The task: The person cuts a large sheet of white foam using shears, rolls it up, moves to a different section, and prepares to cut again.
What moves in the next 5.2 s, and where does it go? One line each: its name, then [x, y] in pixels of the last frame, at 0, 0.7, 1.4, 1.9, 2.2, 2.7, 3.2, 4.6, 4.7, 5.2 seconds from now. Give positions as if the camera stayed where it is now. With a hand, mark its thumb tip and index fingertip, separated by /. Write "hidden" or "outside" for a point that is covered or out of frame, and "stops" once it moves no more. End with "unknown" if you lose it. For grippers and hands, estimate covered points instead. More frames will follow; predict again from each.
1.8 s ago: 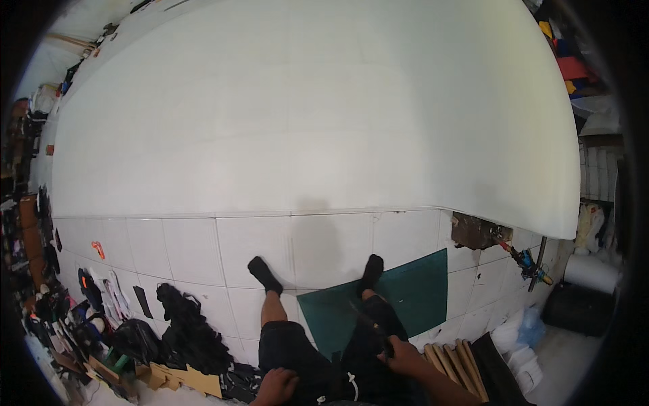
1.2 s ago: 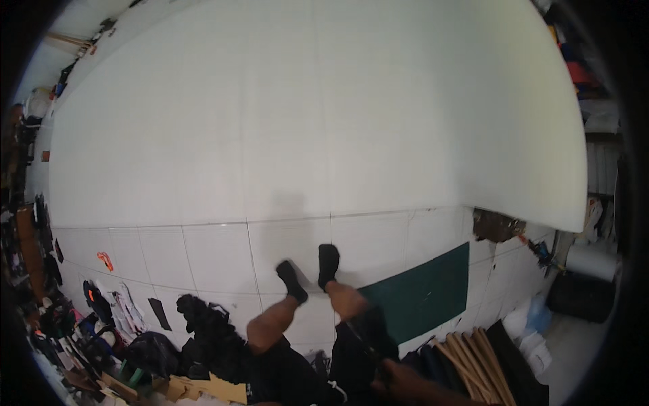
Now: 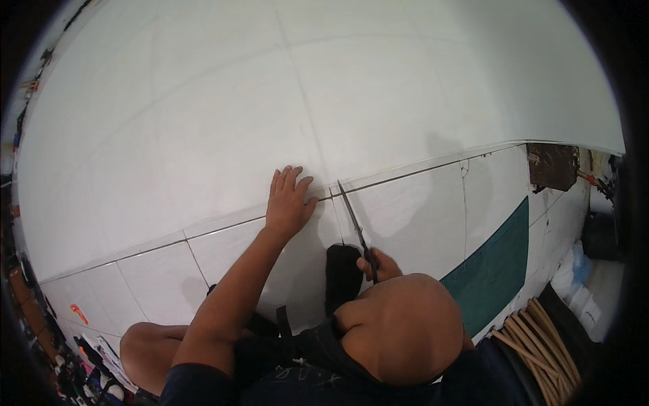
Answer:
black shears: [359, 231] [341, 220] [340, 215] [336, 204] [336, 202] [330, 186] [327, 158] [305, 91] [302, 75] [292, 38]
left hand: [313, 199]/[310, 180] [324, 192]/[321, 181] [325, 190]/[323, 182] [323, 190]/[321, 186] [323, 192]/[321, 187] [320, 194]/[319, 189] [318, 198]/[318, 188] [336, 216]/[334, 187] stops
right hand: [357, 263]/[363, 264] [339, 248]/[344, 252] [336, 243]/[342, 249] [333, 233]/[340, 241] [332, 230]/[339, 239] [326, 210]/[333, 223] [321, 182]/[332, 195] [298, 104]/[312, 129] [293, 85]/[307, 110] [282, 44]/[296, 65]

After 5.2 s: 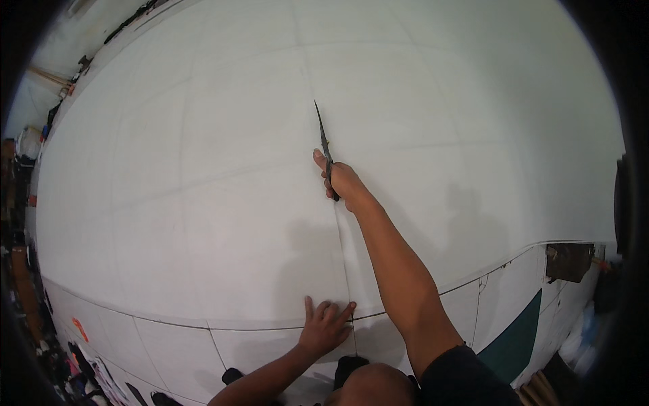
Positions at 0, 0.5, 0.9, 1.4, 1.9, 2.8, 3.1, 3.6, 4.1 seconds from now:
black shears: [326, 148] [319, 120] [317, 101] [321, 100] [326, 116] [309, 58] [304, 41] [301, 32] [298, 35]
left hand: [350, 330]/[354, 307] [349, 330]/[352, 307] [350, 331]/[353, 306] [307, 146]/[281, 126] [316, 177]/[290, 157] [308, 183]/[281, 163] [309, 183]/[283, 165] [309, 184]/[283, 165] [276, 45]/[259, 40]
right hand: [314, 156]/[327, 180] [307, 122]/[319, 145] [305, 99]/[317, 120] [317, 104]/[324, 125] [322, 130]/[329, 147] [302, 64]/[313, 84] [296, 43]/[305, 64] [293, 35]/[303, 50] [290, 38]/[299, 54]

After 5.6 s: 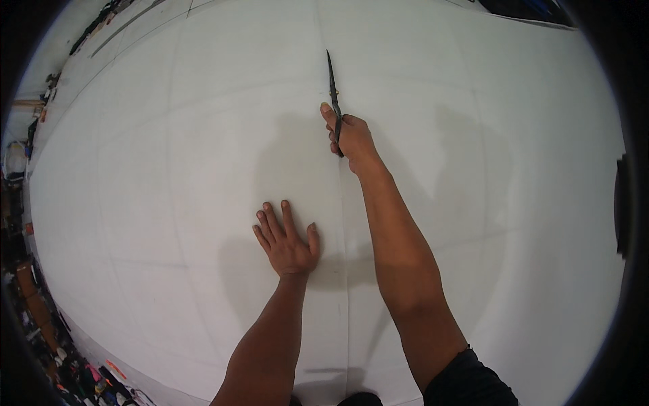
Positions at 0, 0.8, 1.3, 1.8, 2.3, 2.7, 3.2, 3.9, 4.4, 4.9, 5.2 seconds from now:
black shears: [334, 99] [320, 60] [323, 38] [326, 23] [330, 20] [332, 23] [361, 34] [436, 306] [445, 322] [396, 395] [402, 398]
right hand: [322, 104]/[330, 132] [308, 53]/[317, 79] [308, 32]/[317, 55] [312, 18]/[322, 36] [319, 10]/[325, 33] [319, 14]/[326, 34] [352, 49]/[347, 63] [409, 317]/[434, 313] [420, 335]/[438, 326] [382, 400]/[390, 397] [380, 401]/[389, 398]

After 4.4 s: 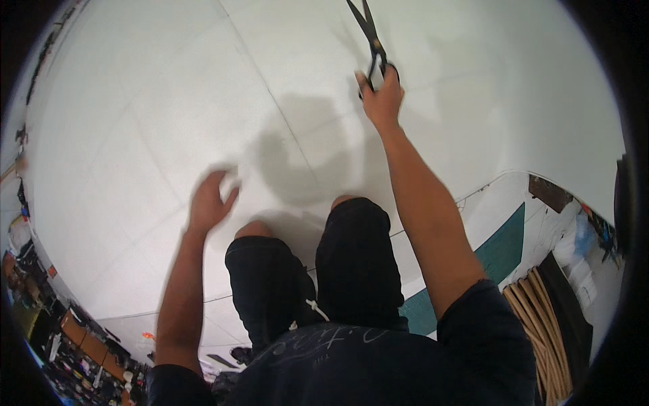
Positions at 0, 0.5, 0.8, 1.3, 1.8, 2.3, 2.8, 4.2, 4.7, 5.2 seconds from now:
black shears: [376, 49] [419, 234] [432, 241] [428, 271] [417, 323] stops
left hand: [234, 185]/[223, 169] [211, 335]/[215, 333] [232, 312]/[223, 299] [368, 344]/[373, 335] [257, 324]/[254, 310] [263, 333]/[254, 325] [358, 323]/[368, 315] [340, 314]/[344, 311] [238, 318]/[225, 303] [237, 324]/[236, 329]
right hand: [359, 79]/[383, 70] [405, 244]/[415, 238] [407, 250]/[418, 245] [438, 293]/[448, 275] [393, 301]/[400, 279] [395, 307]/[407, 281] [399, 332]/[407, 326] [415, 306]/[417, 302] [356, 338]/[355, 332] [293, 319]/[291, 316]

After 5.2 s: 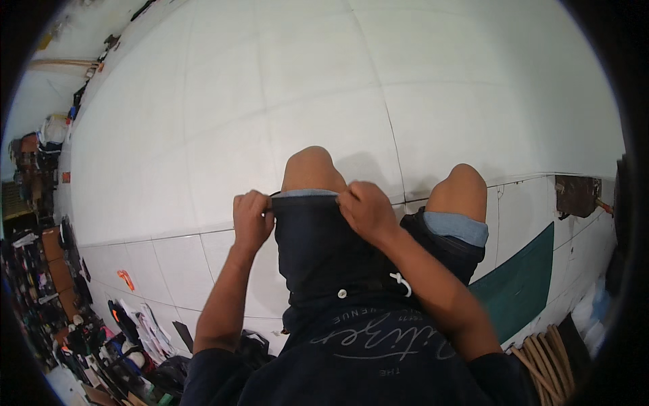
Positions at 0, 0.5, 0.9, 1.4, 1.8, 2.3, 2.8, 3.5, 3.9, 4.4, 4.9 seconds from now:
left hand: [268, 208]/[268, 206] [283, 228]/[285, 218] [317, 239]/[318, 216] [410, 270]/[432, 238] [410, 275]/[428, 240] [415, 276]/[432, 240] [390, 257]/[398, 237] [276, 205]/[276, 202] [278, 164]/[277, 169] [289, 160]/[285, 166] [288, 159]/[278, 151]
right hand: [344, 207]/[344, 200] [355, 236]/[346, 220] [418, 271]/[419, 258] [458, 264]/[466, 246] [462, 263]/[469, 246] [464, 262]/[470, 244] [463, 261]/[469, 243] [455, 243]/[464, 231] [469, 222]/[471, 218] [487, 169]/[486, 178] [453, 192]/[478, 170]

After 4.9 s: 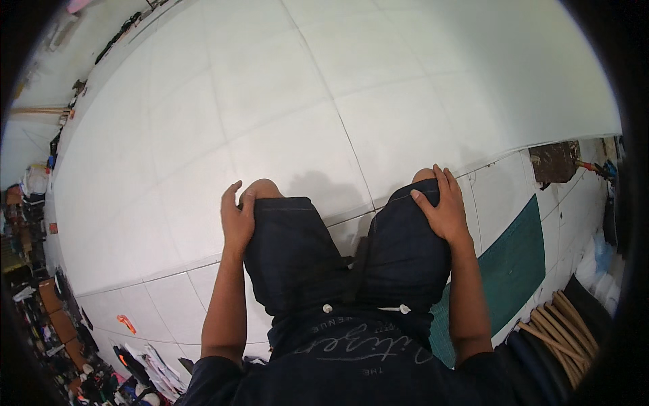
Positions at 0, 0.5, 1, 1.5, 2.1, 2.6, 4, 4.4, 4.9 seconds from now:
black shears: [449, 209] [449, 209] [449, 209] [449, 209] [449, 209] [449, 229] [390, 204] hidden hidden
large white foam sheet: [193, 142] [193, 142] [193, 142] [193, 142] [193, 142] [193, 142] [193, 142] [193, 142] [139, 164]
left hand: [250, 191]/[240, 184] [267, 194]/[248, 181] [259, 189]/[249, 179] [249, 192]/[240, 182] [234, 197]/[224, 190] [224, 205]/[216, 200] [252, 227]/[244, 220] [266, 335]/[253, 331] [323, 399]/[312, 400]
right hand: [415, 194]/[439, 166] [422, 191]/[441, 167] [425, 189]/[443, 167] [423, 188]/[439, 167] [458, 184]/[465, 182] [425, 245]/[437, 243] [413, 228]/[425, 219] [356, 219]/[365, 227] [320, 185]/[324, 184]

